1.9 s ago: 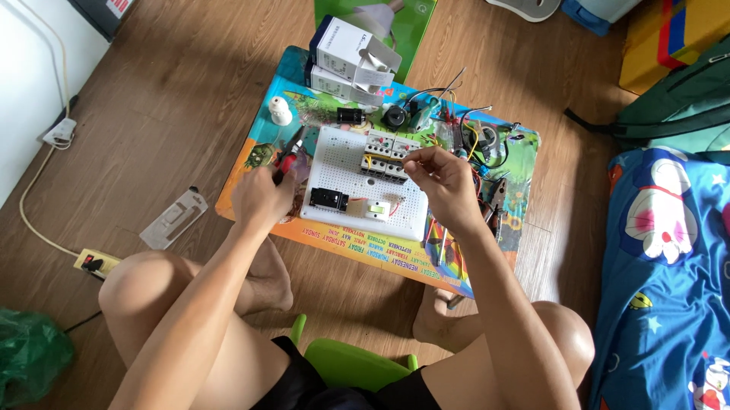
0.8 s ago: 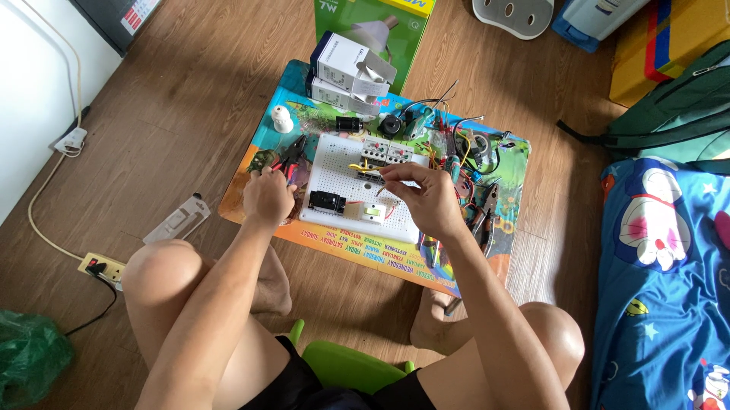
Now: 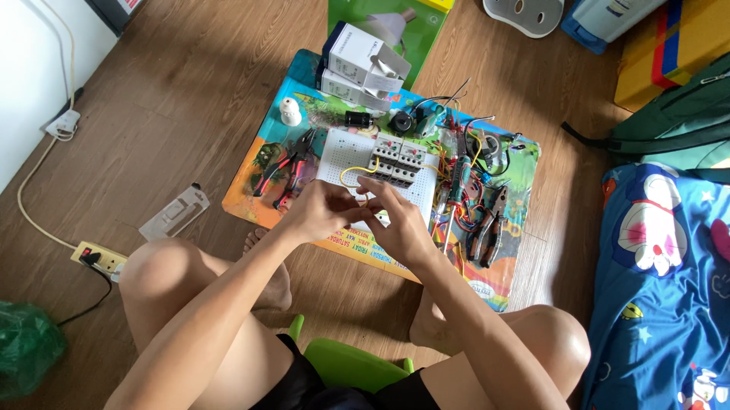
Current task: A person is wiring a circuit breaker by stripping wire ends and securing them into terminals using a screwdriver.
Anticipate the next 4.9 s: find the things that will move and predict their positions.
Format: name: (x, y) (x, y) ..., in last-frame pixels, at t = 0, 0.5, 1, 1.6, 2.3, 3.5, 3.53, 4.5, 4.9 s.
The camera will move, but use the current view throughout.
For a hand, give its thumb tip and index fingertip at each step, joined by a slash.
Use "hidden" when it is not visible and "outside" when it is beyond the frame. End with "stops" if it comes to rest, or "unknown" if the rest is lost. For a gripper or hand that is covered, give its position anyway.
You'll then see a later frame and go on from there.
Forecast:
yellow wire: (343, 175) (340, 165) (340, 165) (338, 171) (337, 169) (334, 166) (334, 165) (331, 170) (329, 171)
teal-handled screwdriver: (459, 186) (459, 186) (454, 177) (460, 175) (461, 164) (500, 169) (503, 165) (316, 173) (306, 178)
left hand: (368, 212)/(358, 218) (315, 181)/(315, 181) (306, 185)/(309, 183) (307, 193)/(308, 192) (302, 194)/(298, 202) (293, 190)/(299, 190) (293, 189)/(302, 184) (299, 193)/(290, 200) (296, 193)/(290, 201)
right hand: (365, 212)/(358, 178) (401, 184)/(408, 165) (438, 184)/(464, 171) (443, 185)/(474, 171) (440, 192)/(452, 189) (514, 145)/(519, 135) (516, 146)/(522, 132) (341, 177)/(369, 136) (332, 182)/(354, 142)

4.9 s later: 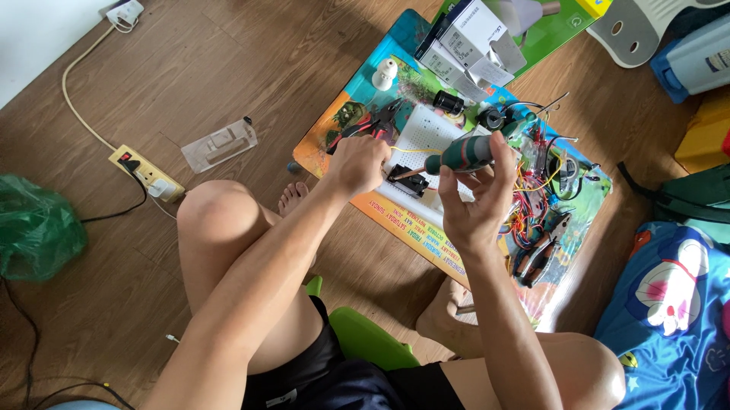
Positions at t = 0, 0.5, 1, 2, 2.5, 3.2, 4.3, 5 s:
right hand: (448, 170)/(501, 138) (435, 166)/(491, 139) (457, 172)/(478, 134) (448, 175)/(459, 146) (467, 173)/(473, 141) (460, 175)/(463, 150) (460, 174)/(492, 128) (451, 174)/(467, 145)

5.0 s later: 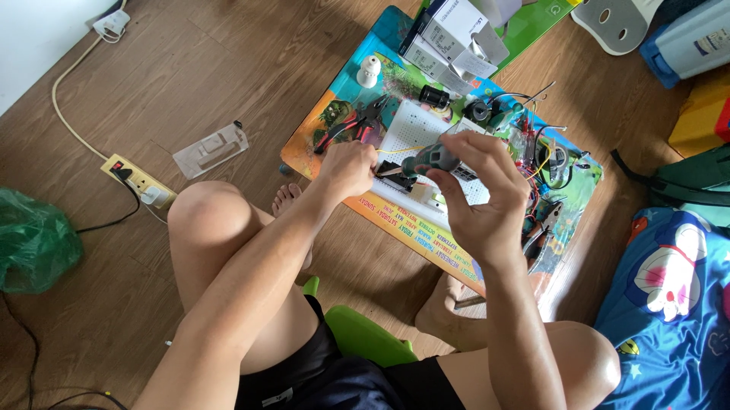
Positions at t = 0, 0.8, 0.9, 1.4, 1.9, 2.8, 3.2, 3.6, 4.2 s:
right hand: (430, 166)/(443, 136) (443, 168)/(430, 136) (445, 170)/(435, 135) (422, 168)/(446, 135) (421, 168)/(444, 132) (429, 166)/(452, 134) (426, 174)/(431, 140) (435, 168)/(440, 133) (430, 171)/(450, 142)

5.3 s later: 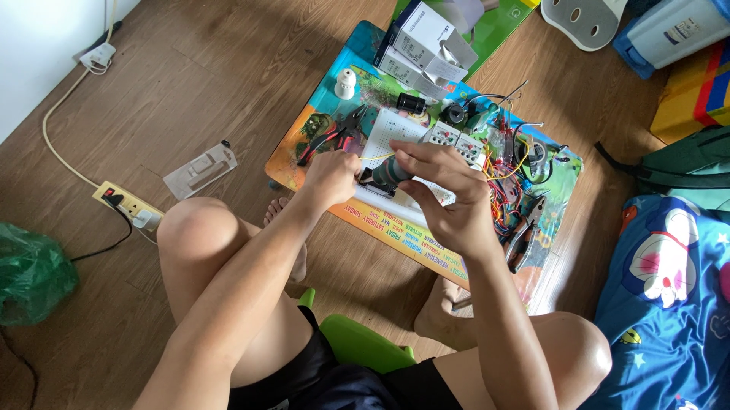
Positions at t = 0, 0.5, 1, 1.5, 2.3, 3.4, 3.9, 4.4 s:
right hand: (393, 180)/(392, 156) (399, 162)/(413, 141) (402, 173)/(411, 146) (391, 169)/(410, 140) (392, 165)/(409, 137) (384, 176)/(406, 141) (394, 172)/(408, 136) (385, 170)/(407, 141)

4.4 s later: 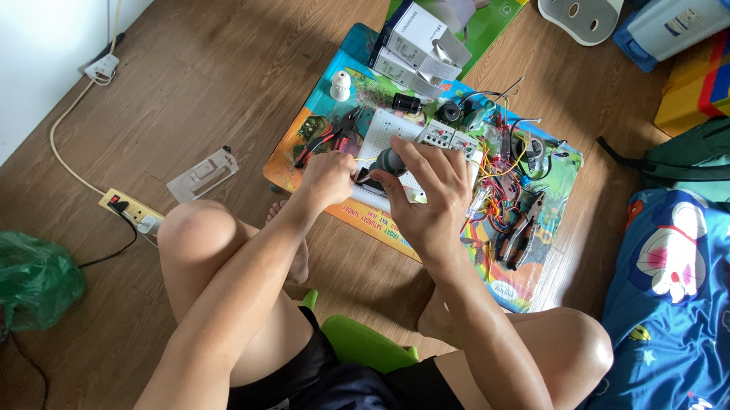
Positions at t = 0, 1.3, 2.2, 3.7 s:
left hand: (346, 180)/(346, 183) (363, 196)/(360, 169) (362, 206)/(361, 174) (363, 207)/(359, 175)
right hand: (374, 167)/(394, 138) (385, 178)/(395, 141) (384, 168)/(406, 138) (381, 184)/(384, 145)

